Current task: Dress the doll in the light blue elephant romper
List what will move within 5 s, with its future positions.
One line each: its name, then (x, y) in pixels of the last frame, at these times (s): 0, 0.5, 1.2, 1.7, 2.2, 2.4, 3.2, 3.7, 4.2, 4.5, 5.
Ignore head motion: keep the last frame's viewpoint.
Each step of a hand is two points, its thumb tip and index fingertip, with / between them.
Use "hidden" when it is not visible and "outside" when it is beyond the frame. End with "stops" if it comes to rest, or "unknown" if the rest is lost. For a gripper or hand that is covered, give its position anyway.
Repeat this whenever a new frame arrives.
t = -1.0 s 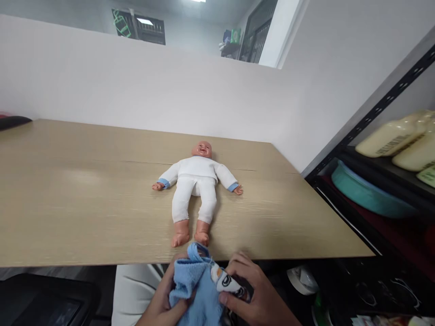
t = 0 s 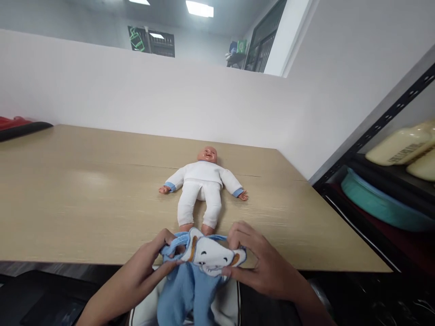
light blue elephant romper: (196, 276) (198, 300) (193, 291) (191, 286) (188, 262) (188, 261) (193, 254) (192, 245) (194, 243) (189, 245) (197, 238)
left hand: (178, 260)/(179, 257) (183, 308)/(193, 259) (168, 283)/(191, 259) (182, 311)/(193, 275) (174, 248)/(178, 238) (174, 247)/(179, 234) (180, 239)/(182, 223) (176, 232)/(174, 225) (180, 226)/(181, 212) (179, 224)/(182, 210) (182, 227)/(187, 216)
right hand: (222, 274)/(231, 257) (208, 271)/(195, 262) (202, 267)/(194, 253) (195, 302)/(186, 251) (194, 249)/(192, 223) (196, 251)/(189, 224) (194, 240)/(193, 217) (197, 232)/(193, 213) (194, 228)/(195, 212) (190, 232)/(190, 211) (198, 228)/(193, 209)

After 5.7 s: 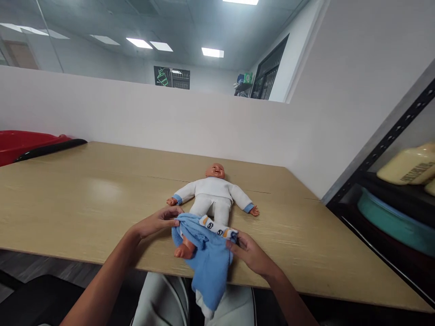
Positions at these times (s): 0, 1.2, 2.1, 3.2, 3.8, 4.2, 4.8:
light blue elephant romper: (207, 252) (221, 246) (223, 253) (225, 257) (232, 257) (232, 255) (226, 243)
left hand: (182, 222)/(185, 221) (216, 231)/(223, 224) (219, 238)/(225, 238) (224, 244)/(221, 244) (222, 242)/(227, 237) (222, 239)/(229, 231) (219, 235)/(231, 223)
right hand: (225, 243)/(218, 234) (224, 258)/(220, 253) unknown

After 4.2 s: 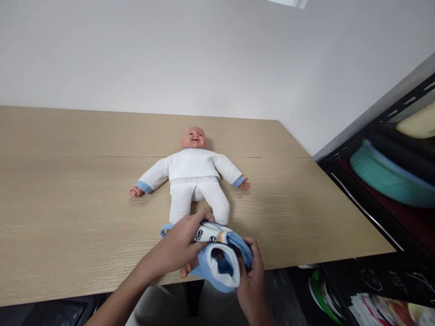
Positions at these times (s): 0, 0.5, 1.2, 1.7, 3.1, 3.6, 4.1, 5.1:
light blue elephant romper: (219, 256) (210, 255) (207, 217) (194, 217) (184, 206) (192, 199) (192, 191) (195, 189)
baby doll in white outfit: (194, 178) (194, 180) (187, 178) (183, 167) (183, 167) (183, 167) (183, 167) (193, 161)
left hand: (206, 240)/(214, 227) (199, 247)/(216, 225) (196, 204)/(199, 198) (164, 222)/(162, 223) (170, 192)/(178, 189) (175, 180)/(178, 181) (175, 169)/(180, 171) (173, 177)/(179, 170)
right hand: (235, 247)/(235, 245) (221, 255)/(231, 243) (218, 197)/(212, 196) (214, 194)/(213, 195) (192, 189)/(193, 184) (210, 170)/(213, 178) (209, 160)/(208, 164) (221, 181)/(219, 176)

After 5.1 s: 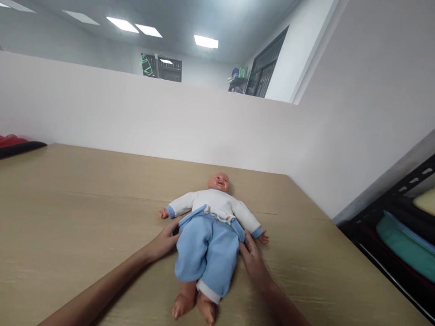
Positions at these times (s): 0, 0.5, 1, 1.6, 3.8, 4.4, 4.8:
light blue elephant romper: (209, 246) (211, 250) (208, 257) (206, 252) (202, 252) (203, 256) (202, 260)
baby doll in white outfit: (213, 216) (213, 221) (211, 225) (209, 223) hidden (206, 229) (206, 231)
left hand: (191, 230)/(196, 221) (192, 224)/(201, 225) (185, 227)/(187, 226) (190, 209)/(186, 214) unknown
right hand: (237, 239)/(233, 233) (240, 228)/(231, 222) (241, 234)/(235, 226) (226, 214)/(225, 213) (183, 204)/(185, 202) (199, 205)/(207, 210) (232, 235)/(233, 236)

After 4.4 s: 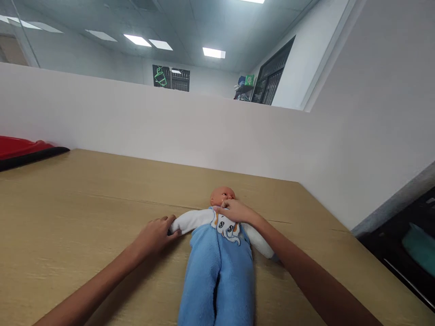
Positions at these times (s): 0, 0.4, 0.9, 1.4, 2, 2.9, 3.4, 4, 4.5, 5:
light blue elephant romper: (219, 263) (219, 267) (218, 276) (220, 264) (214, 260) (213, 270) (212, 262) stops
baby doll in white outfit: (220, 235) (220, 238) (221, 241) (222, 233) (217, 233) (214, 237) (213, 236) (212, 233) (211, 236) (214, 236)
left hand: (179, 230)/(176, 228) (178, 231)/(175, 224) (248, 239)/(248, 232) (252, 241)/(253, 242) (247, 222)/(243, 225) (239, 231)/(238, 228) (232, 220)/(235, 218) (227, 215)/(229, 215) (227, 216)/(226, 209) (196, 231)/(193, 234)
right hand: (214, 210)/(221, 216) (248, 243)/(249, 244) (274, 261)/(273, 242) (270, 247)/(273, 232) (247, 242)/(241, 236) (248, 240)/(243, 230) unknown

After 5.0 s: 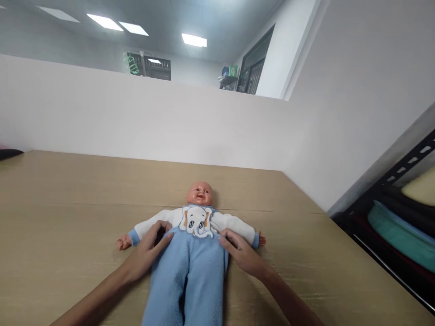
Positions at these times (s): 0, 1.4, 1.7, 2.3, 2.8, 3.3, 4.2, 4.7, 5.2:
light blue elephant romper: (189, 264) (199, 253) (197, 256) (203, 260) (203, 260) (156, 264) (164, 261) (164, 260) (163, 265)
baby doll in white outfit: (194, 235) (199, 226) (199, 229) (196, 229) (198, 221) (185, 217) (189, 221) (189, 221) hidden
left hand: (173, 233)/(171, 235) (179, 236)/(179, 228) (178, 215)/(177, 220) (241, 221)/(242, 211) (198, 171)/(195, 174) (184, 173)/(183, 178) (189, 176)/(188, 179) (187, 175)/(189, 179) unknown
right hand: (218, 240)/(223, 248) (226, 235)/(222, 228) (230, 239)/(228, 232) (250, 248)/(252, 249) (231, 253)/(230, 245) (193, 251)/(197, 238) (196, 225)/(200, 222) (196, 221)/(201, 207) (180, 223)/(186, 223)

